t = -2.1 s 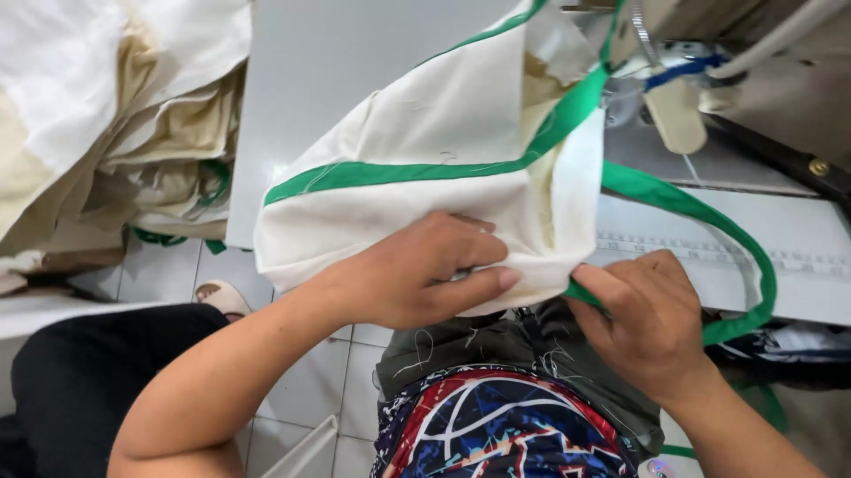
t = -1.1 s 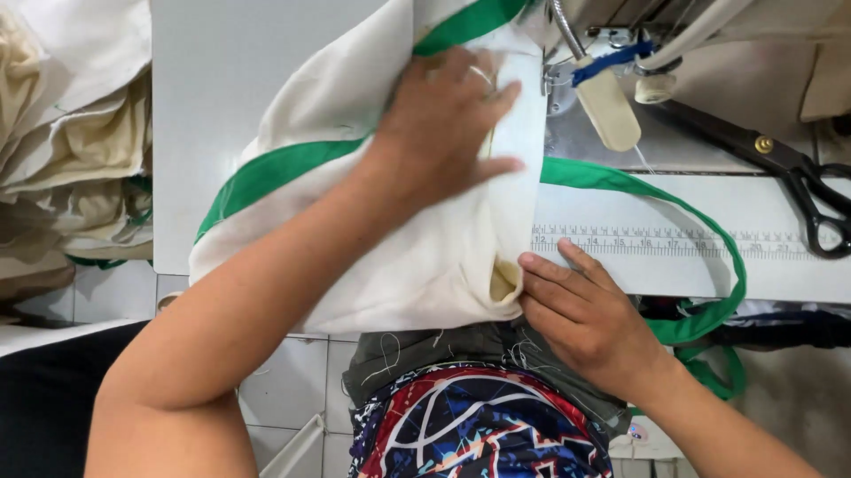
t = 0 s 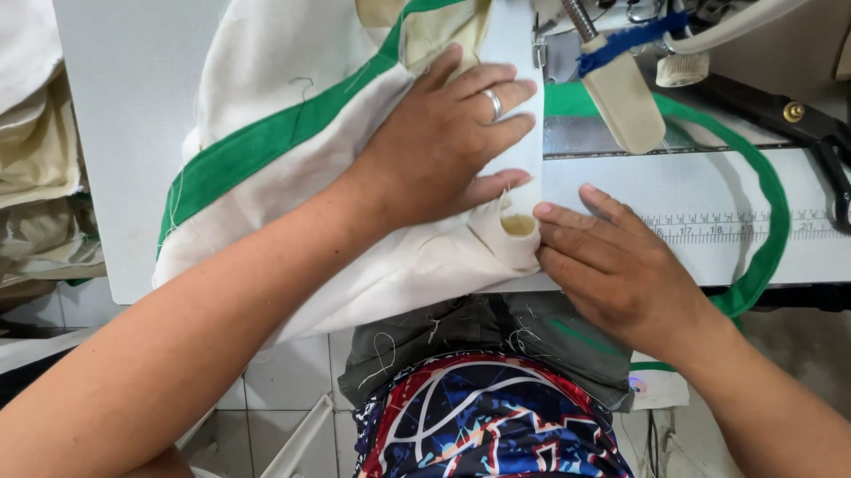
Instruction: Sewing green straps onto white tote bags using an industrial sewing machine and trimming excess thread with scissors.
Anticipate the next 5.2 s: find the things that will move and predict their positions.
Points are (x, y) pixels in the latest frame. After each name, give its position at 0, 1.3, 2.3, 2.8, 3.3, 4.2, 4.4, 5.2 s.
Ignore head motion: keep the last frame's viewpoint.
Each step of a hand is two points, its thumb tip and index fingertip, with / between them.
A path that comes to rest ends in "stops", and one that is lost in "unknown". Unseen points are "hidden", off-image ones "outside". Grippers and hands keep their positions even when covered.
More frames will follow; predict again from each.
white tote bag with green straps: (352, 153) (364, 137) (393, 174) (380, 145) (373, 143) (363, 154) stops
right hand: (547, 261)/(542, 260) (560, 170)/(561, 168) (513, 328)/(507, 311) (531, 305)/(519, 298) (516, 305)/(517, 314) (531, 250)/(513, 248) (535, 252)/(509, 241) (543, 243)/(520, 242)

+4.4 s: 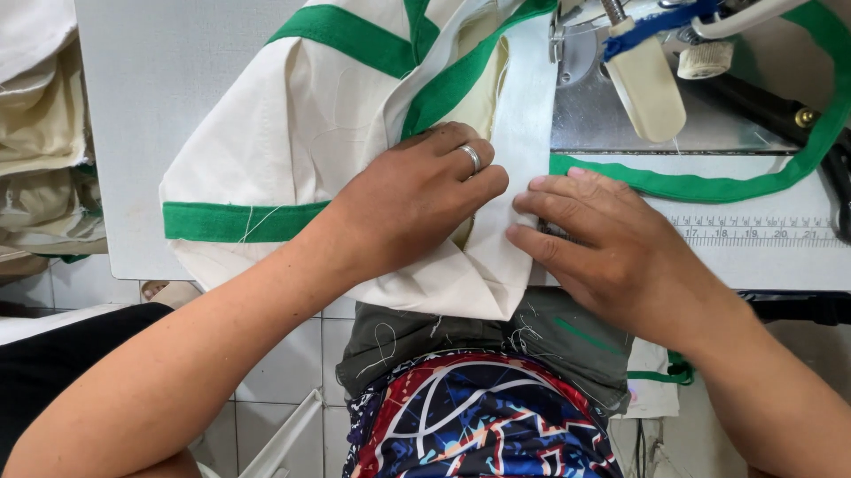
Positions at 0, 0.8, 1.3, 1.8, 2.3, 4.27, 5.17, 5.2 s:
white tote bag with green straps: (372, 139) (376, 138) (376, 137) (375, 136) (370, 132) (379, 76) (425, 165) (422, 159)
left hand: (463, 175)/(477, 192) (463, 168)/(481, 187) (469, 170)/(484, 186) (478, 179)/(524, 170) (518, 199)/(526, 177) (250, 85)/(229, 58) (302, 248)/outside (308, 250)/outside
right hand: (536, 246)/(511, 233) (545, 236)/(522, 234) (535, 219)/(514, 225) (540, 246)/(533, 243) (532, 254)/(531, 249) (564, 122)/(568, 127) (550, 372)/(528, 351) (553, 370)/(529, 348)

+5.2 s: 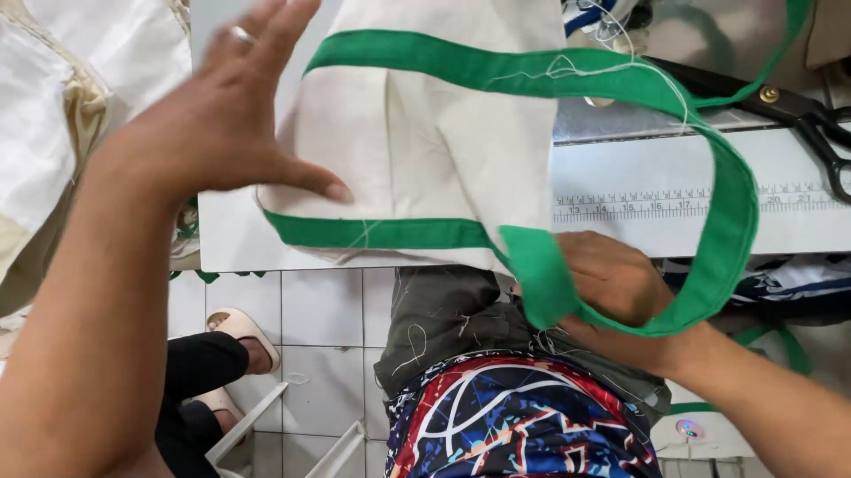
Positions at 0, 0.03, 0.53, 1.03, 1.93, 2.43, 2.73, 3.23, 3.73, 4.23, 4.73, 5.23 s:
white tote bag with green straps: (425, 139) (425, 140) (423, 133) (419, 128) (415, 125) (416, 130) (416, 133) (416, 117) (408, 101) (386, 97) (412, 155) (411, 162)
left hand: (343, 209)/outside (347, 215)/(337, 42) (294, 185)/(315, 164) (535, 212)/(505, 204) (499, 164)/(461, 184) (488, 154)/(529, 137) (529, 201)/(526, 153) (532, 175)/(528, 130) (531, 141)/(524, 96) (527, 162)/(455, 106) (471, 331)/(459, 336) (540, 375)/(507, 343)
right hand: (536, 299)/(518, 285) (540, 300)/(521, 287) (489, 300)/(490, 295) (508, 312)/(504, 302) (528, 314)/(511, 296) (528, 313)/(507, 292) (524, 306)/(509, 286) (524, 274)/(521, 250) (527, 234)/(522, 212) (524, 222)/(521, 204) (519, 320)/(524, 318) (624, 344)/(618, 280)

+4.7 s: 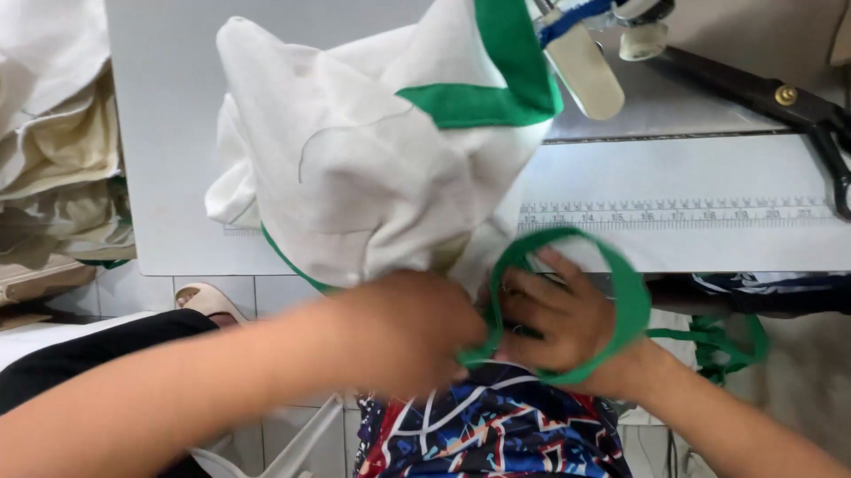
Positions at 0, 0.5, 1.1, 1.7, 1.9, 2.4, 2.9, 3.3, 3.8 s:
white tote bag with green straps: (386, 153) (381, 170) (381, 162) (384, 168) (382, 161) (387, 157) (379, 152) (373, 137) (371, 136)
left hand: (448, 356)/(435, 358) (522, 423)/(486, 383) (476, 196)/(491, 118) (510, 189)/(531, 126) (511, 173)/(529, 115) (511, 207)/(499, 146) (513, 234)/(520, 139) (511, 212)/(518, 115) (516, 200)/(516, 152)
right hand: (501, 343)/(506, 339) (611, 374)/(611, 307) (482, 266)/(479, 274) (513, 269)/(504, 276) (514, 255)/(506, 260) (516, 247)/(515, 243) (547, 222)/(542, 208) (546, 160)/(534, 135) (544, 194)/(560, 132)

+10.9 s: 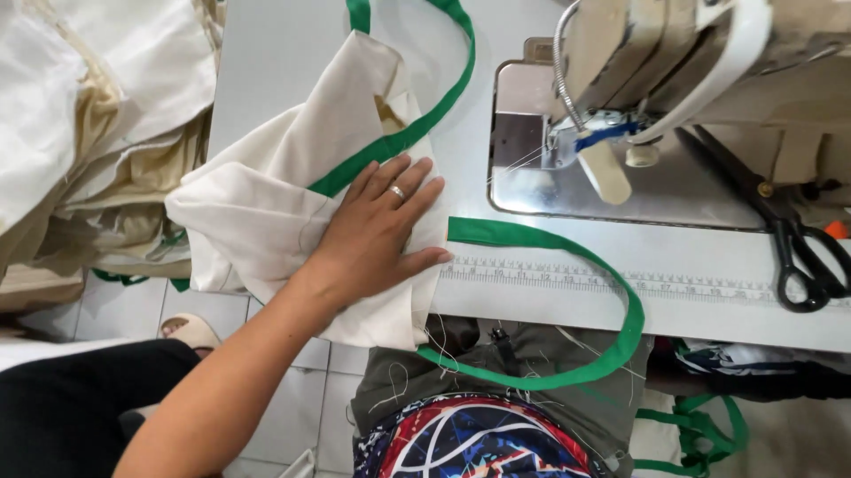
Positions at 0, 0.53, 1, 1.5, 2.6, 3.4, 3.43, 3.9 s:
white tote bag with green straps: (326, 199) (325, 198) (322, 207) (340, 223) (342, 227) (339, 221) (337, 220) (321, 223)
large black scissors: (766, 193) (762, 229) (761, 242) (592, 306) (533, 294) (597, 309) (600, 310) (597, 302)
left hand: (445, 259)/(441, 187) (445, 213)/(443, 211) (439, 229)/(457, 185) (437, 231)/(432, 224) (480, 211)/(449, 206) (485, 198)/(474, 191) (487, 203)/(476, 193) (440, 296)/(430, 240)

